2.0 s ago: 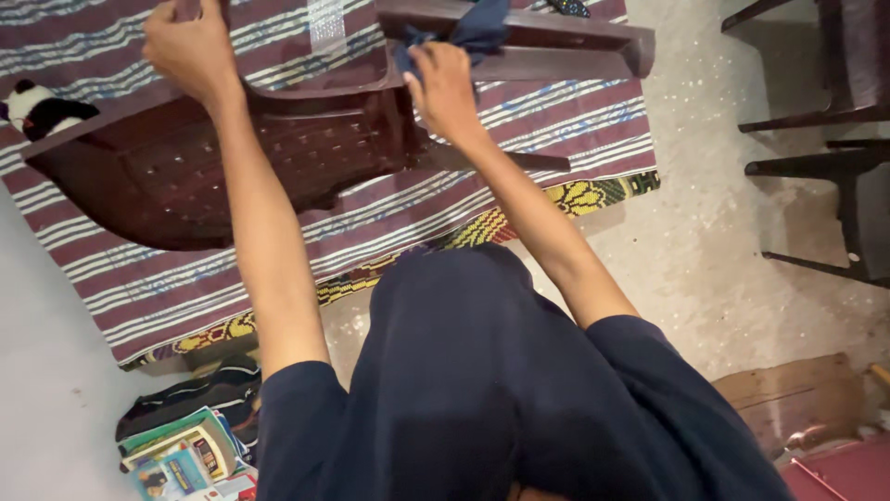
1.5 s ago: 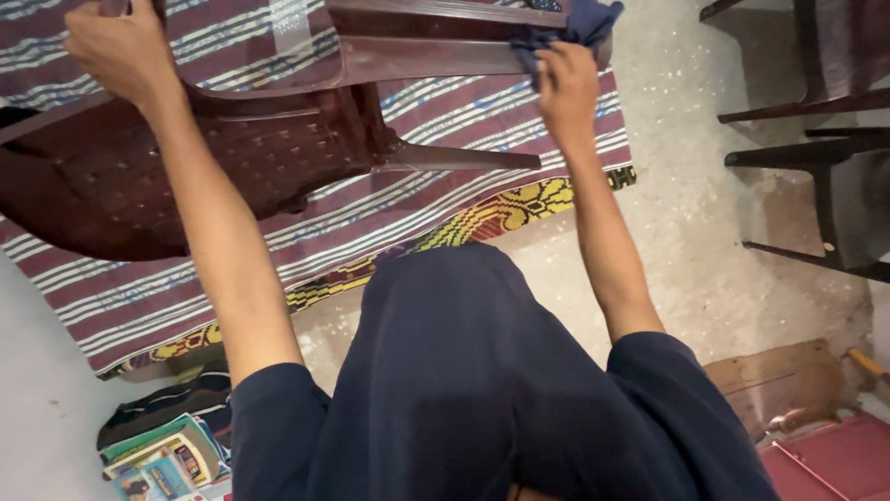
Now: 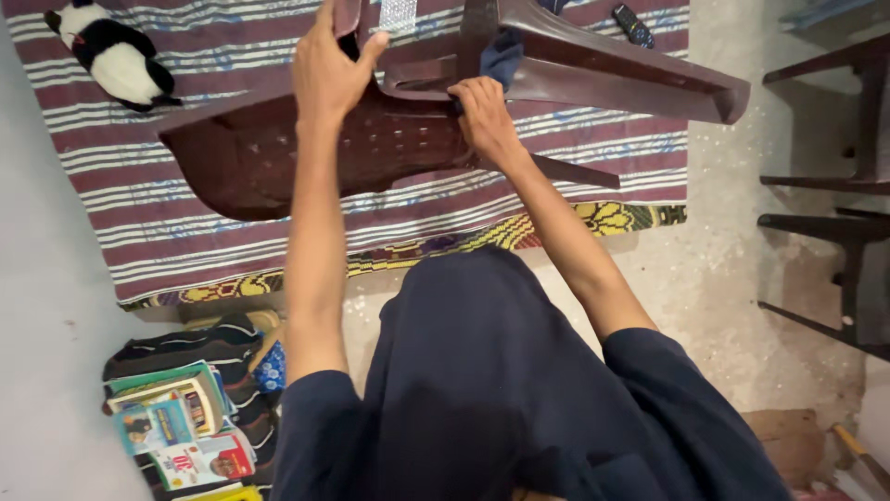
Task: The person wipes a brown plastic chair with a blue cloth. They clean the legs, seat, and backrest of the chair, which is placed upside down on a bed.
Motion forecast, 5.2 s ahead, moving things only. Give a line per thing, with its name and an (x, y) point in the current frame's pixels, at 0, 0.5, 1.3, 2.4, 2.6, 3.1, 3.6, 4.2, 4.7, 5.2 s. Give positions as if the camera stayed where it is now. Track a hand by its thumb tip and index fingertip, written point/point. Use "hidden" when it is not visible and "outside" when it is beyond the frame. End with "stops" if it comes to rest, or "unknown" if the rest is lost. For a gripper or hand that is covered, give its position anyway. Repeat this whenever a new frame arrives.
brown plastic chair: (417, 118) (436, 106) (423, 114) (432, 126) (435, 124) (427, 135) (406, 148) (401, 133) (412, 153) (403, 130)
blue wiping cloth: (501, 58) (505, 32) (521, 56) (507, 99) (504, 139) (465, 78) (438, 88) (413, 70) (409, 96) (445, 75)
left hand: (390, 34)/outside (370, 15)/(351, 27) (393, 14)/(357, 29) (390, 19)/(355, 32) (389, 16)/(356, 26) (376, 21)/(359, 37) (384, 22)/(360, 30) (335, 39)/(327, 40) (338, 48)/(330, 42) (337, 47)/(330, 42)
right hand: (464, 115)/(453, 87) (493, 76)/(471, 57) (487, 83)/(502, 64) (493, 136)/(496, 110) (495, 163)/(495, 145) (485, 100)/(500, 88) (453, 98)/(474, 87) (422, 74)/(434, 61) (434, 89)/(432, 70) (454, 88)/(458, 75)

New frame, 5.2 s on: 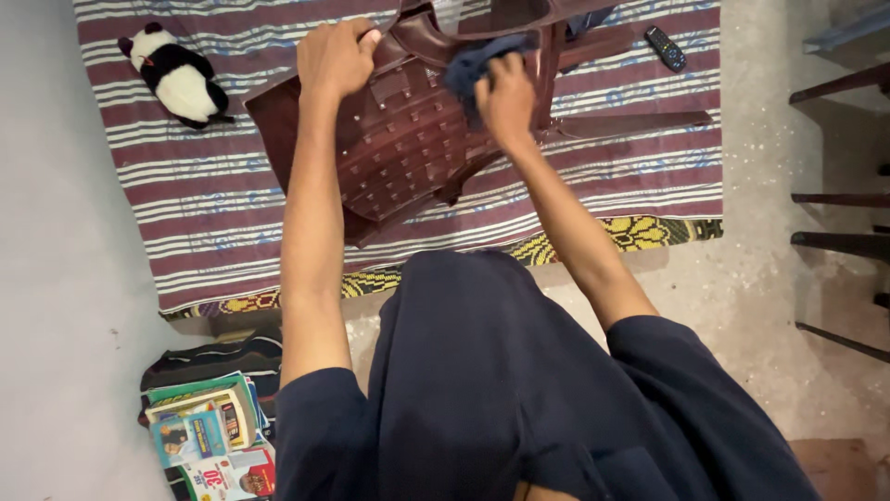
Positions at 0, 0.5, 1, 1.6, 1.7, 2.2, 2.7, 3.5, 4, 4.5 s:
blue wiping cloth: (477, 67) (440, 37) outside (412, 2) (415, 3) (452, 2) (455, 9) (457, 9) outside (428, 73)
right hand: (485, 79)/(489, 67) (424, 3)/outside outside outside (422, 2)/outside (388, 29)/(403, 17) (398, 56)/outside (384, 43)/outside (428, 7)/outside (423, 2)/outside

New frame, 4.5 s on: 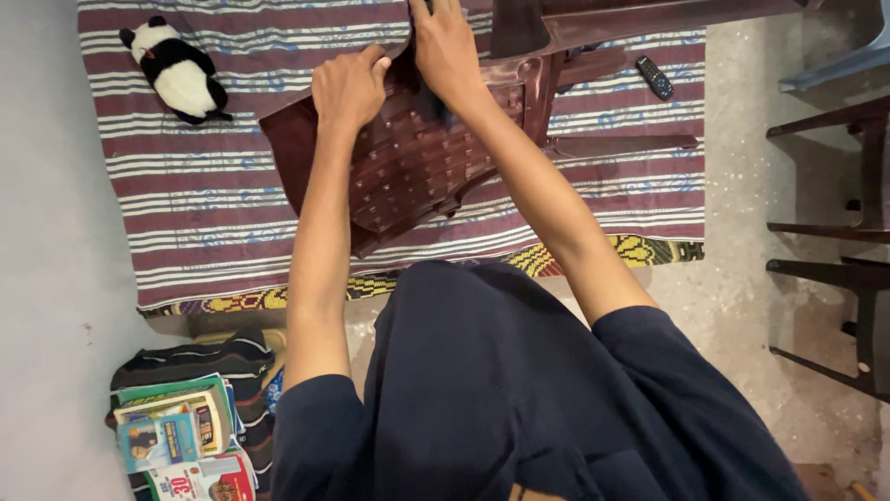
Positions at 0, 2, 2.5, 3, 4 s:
brown plastic chair: (438, 139) hidden (446, 133) (482, 160) (445, 186)
blue wiping cloth: (428, 95) (528, 159) (554, 126) (552, 179) (554, 146)
right hand: (426, 28)/outside (535, 155)/(535, 149) (562, 130)/(569, 119) (587, 126)/(578, 134) (580, 117)/(571, 128)

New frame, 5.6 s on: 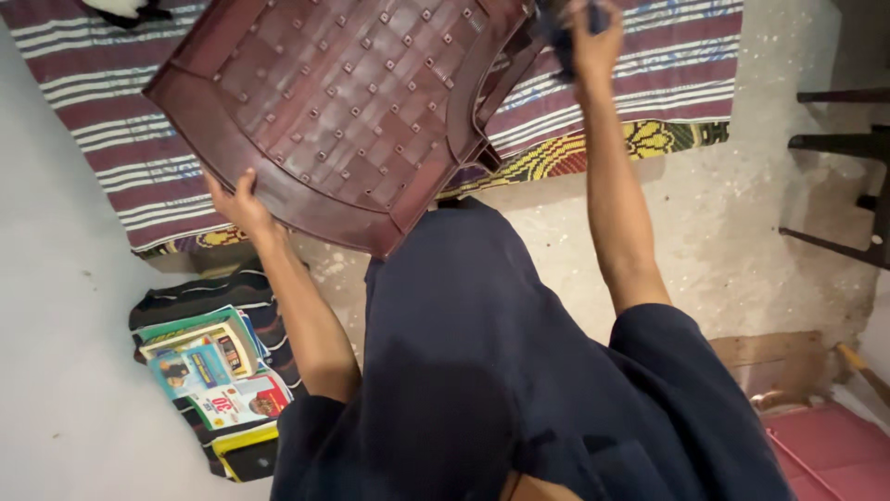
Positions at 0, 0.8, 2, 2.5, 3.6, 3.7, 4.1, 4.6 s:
brown plastic chair: (369, 84) (365, 67) (386, 39) (391, 36) (436, 25) (444, 19) (440, 17) (432, 20)
blue wiping cloth: (563, 31) outside (506, 139) (517, 116) (523, 138) (525, 140) (522, 141) (575, 124)
left hand: (254, 173)/(207, 148) (261, 184)/(220, 160) (327, 156)/(324, 149) (348, 203)/(338, 200) (364, 191)/(357, 184) (373, 190)/(366, 181) (362, 181)/(358, 171) (354, 174)/(352, 173)
right hand: (581, 9)/(597, 1) outside (512, 114)/(524, 117) (529, 128)/(523, 120) (483, 174)/(489, 159) (474, 169)/(479, 149) (484, 169)/(487, 159) (565, 155)/(570, 149)

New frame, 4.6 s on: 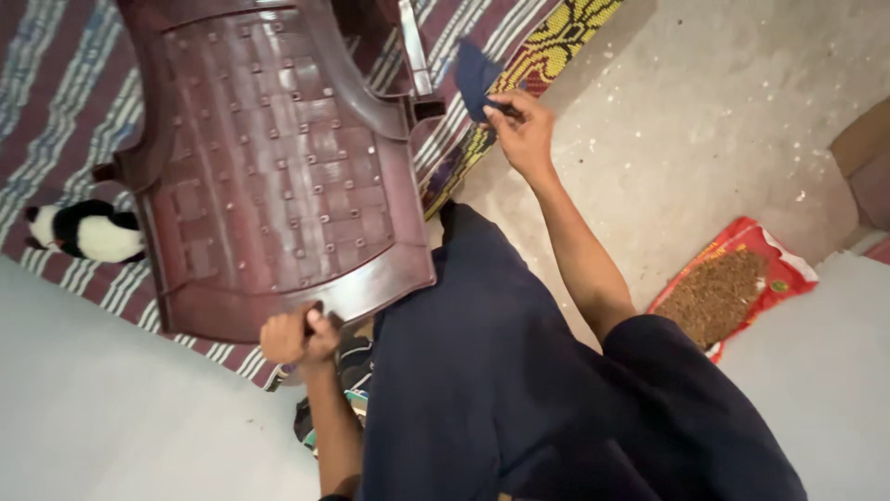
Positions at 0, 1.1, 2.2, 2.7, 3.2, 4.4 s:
brown plastic chair: (264, 132) (228, 153) (226, 151) (214, 165) (215, 160) (229, 140)
blue wiping cloth: (476, 77) (405, 92) (415, 105) (404, 93) (411, 101) (425, 100)
left hand: (311, 307)/(313, 302) (331, 290)/(314, 292) (323, 280)/(308, 285) (318, 294)/(304, 314) (316, 294)/(305, 316) (317, 283)/(307, 317)
right hand: (490, 112)/(491, 103) (409, 117)/(415, 114) (394, 128)/(423, 119) (416, 94)/(415, 90) (420, 115)/(413, 110) (436, 146)/(422, 118)

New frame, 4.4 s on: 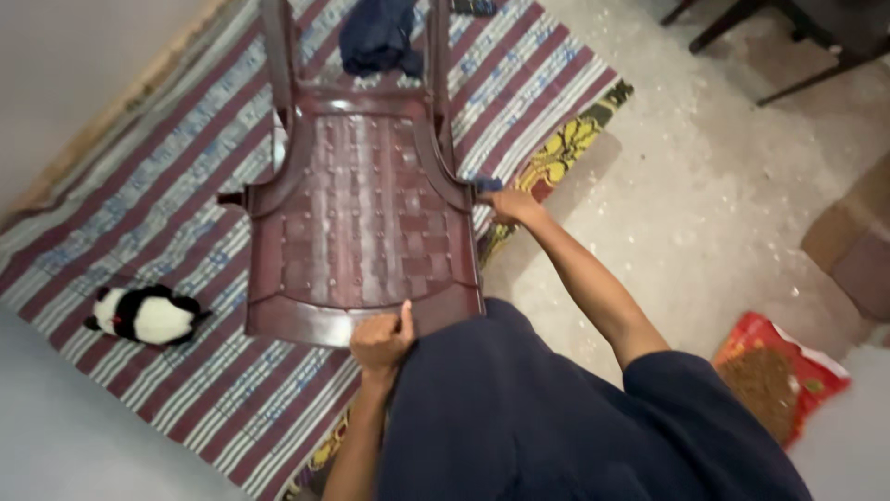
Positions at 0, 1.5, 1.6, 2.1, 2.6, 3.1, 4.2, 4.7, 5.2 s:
left hand: (407, 302)/(395, 333) (425, 314)/(408, 339) (420, 319)/(403, 339) (395, 321)/(385, 343) (391, 320)/(383, 345) (392, 318)/(384, 344) (392, 310)/(379, 336) stops
right hand: (493, 219)/(481, 199) (494, 187)/(498, 183) (494, 185)/(497, 183) (492, 179)/(490, 175) (501, 190)/(490, 190) (494, 196)/(491, 190) (490, 186)/(491, 185) (483, 190)/(491, 180) (483, 182)/(492, 183)

